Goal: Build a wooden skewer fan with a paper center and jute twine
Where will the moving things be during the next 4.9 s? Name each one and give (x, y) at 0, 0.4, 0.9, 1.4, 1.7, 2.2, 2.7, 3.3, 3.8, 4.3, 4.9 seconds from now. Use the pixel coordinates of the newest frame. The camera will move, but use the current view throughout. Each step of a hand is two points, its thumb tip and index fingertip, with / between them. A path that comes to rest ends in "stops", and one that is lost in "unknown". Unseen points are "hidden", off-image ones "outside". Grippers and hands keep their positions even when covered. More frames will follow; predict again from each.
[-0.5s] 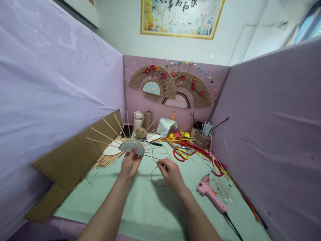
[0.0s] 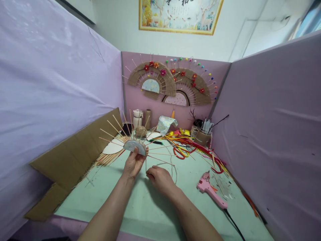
skewer fan with paper center: (134, 147) (133, 145) (131, 145) (129, 145) (130, 144) (128, 145) (138, 146) (141, 147) (144, 147) (144, 147) (148, 149)
jute twine strand: (163, 164) (161, 164) (153, 170) (161, 164) (162, 164) (159, 164) (162, 164) (162, 159) (165, 163) stops
left hand: (136, 148)/(136, 144) (137, 148)/(136, 142) (137, 147)/(135, 142) (135, 146)/(132, 142) (135, 146)/(133, 141) (133, 146)/(129, 142) (140, 149)/(139, 142) (143, 149)/(144, 144) (147, 151)/(147, 144) (149, 151)/(146, 144) (153, 153)/(150, 146)
right hand: (149, 174)/(146, 177) (149, 176)/(145, 176) (155, 169)/(153, 170) (171, 156)/(171, 155) (176, 152)/(176, 151) (165, 157)/(164, 160) (151, 177)/(147, 179) (150, 171)/(151, 163) (151, 171)/(151, 176) (149, 174)/(151, 181) (152, 172)/(151, 177)

